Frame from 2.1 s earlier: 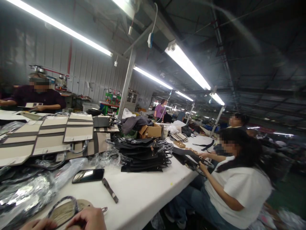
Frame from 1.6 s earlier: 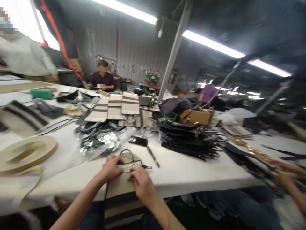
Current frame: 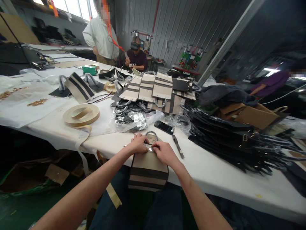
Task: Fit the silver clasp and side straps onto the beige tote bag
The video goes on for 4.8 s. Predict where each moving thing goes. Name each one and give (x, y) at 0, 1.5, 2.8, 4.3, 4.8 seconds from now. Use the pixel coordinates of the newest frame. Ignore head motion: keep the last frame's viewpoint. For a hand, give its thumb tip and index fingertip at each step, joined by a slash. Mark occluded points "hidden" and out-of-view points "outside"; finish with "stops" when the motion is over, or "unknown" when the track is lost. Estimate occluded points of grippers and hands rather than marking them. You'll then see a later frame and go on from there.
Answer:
left hand: (146, 151)/(148, 143) (154, 145)/(152, 141) (150, 154)/(150, 151) (147, 155)/(149, 152) (147, 156)/(149, 152)
right hand: (155, 148)/(151, 148) (160, 156)/(158, 152) (160, 156)/(158, 152) (154, 150)/(150, 150) (154, 150)/(150, 152)

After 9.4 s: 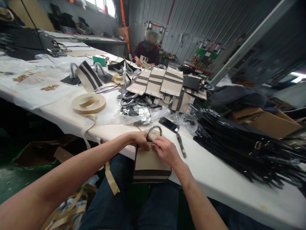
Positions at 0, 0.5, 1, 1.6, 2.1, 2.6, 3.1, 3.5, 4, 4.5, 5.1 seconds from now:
slim metal hand tool: (181, 145) (181, 145) (181, 145) (181, 145) (181, 145) (181, 145) (181, 145) (181, 145) (181, 145) (190, 148) (170, 145)
right hand: (155, 144)/(152, 147) (158, 144)/(154, 148) (161, 145)/(156, 138) (156, 145)/(153, 147) (157, 145)/(153, 146) (159, 151)/(152, 147) (158, 153)/(151, 149) (158, 153)/(152, 148) (178, 137)/(177, 133) (188, 133)/(191, 131) (174, 134)/(167, 142)

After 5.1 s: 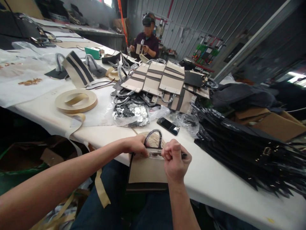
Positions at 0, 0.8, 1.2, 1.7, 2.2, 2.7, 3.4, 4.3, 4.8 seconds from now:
slim metal hand tool: (170, 155) (164, 156) (165, 157) (167, 156) (164, 147) (165, 158) (160, 145) (162, 159) (156, 145)
right hand: (175, 143)/(166, 152) (166, 143)/(164, 158) (169, 145)/(164, 161) (177, 140)/(172, 157) (166, 121)/(169, 139) (173, 144)/(168, 162) (163, 121)/(166, 140) (171, 143)/(165, 162) (156, 121)/(159, 139)

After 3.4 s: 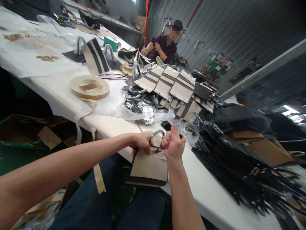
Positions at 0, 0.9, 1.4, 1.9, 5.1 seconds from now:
slim metal hand tool: (167, 144) (167, 156) (162, 143) (167, 153) hidden
right hand: (176, 122)/(173, 141) (180, 144)/(170, 159) (168, 122)/(166, 139) (177, 134)/(171, 152) unknown

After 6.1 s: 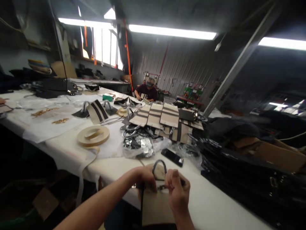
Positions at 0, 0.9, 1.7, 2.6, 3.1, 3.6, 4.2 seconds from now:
beige tote bag with dark stripes and silver clasp: (156, 204) (156, 210) (161, 210) (165, 215) outside (163, 221) (157, 203)
slim metal hand tool: (170, 185) (169, 184) (186, 185) (202, 193) stops
left hand: (159, 196)/(158, 186) (157, 195)/(157, 187) (158, 194)/(159, 191) (164, 201)/(164, 197) (166, 216)/(167, 210) (151, 199)/(150, 198) (145, 178)/(143, 178)
right hand: (176, 174)/(173, 190) (174, 164)/(173, 183) (196, 161)/(196, 179) (179, 197)/(173, 188) (181, 205)/(173, 189) (178, 194)/(173, 184) (172, 183)/(169, 176)

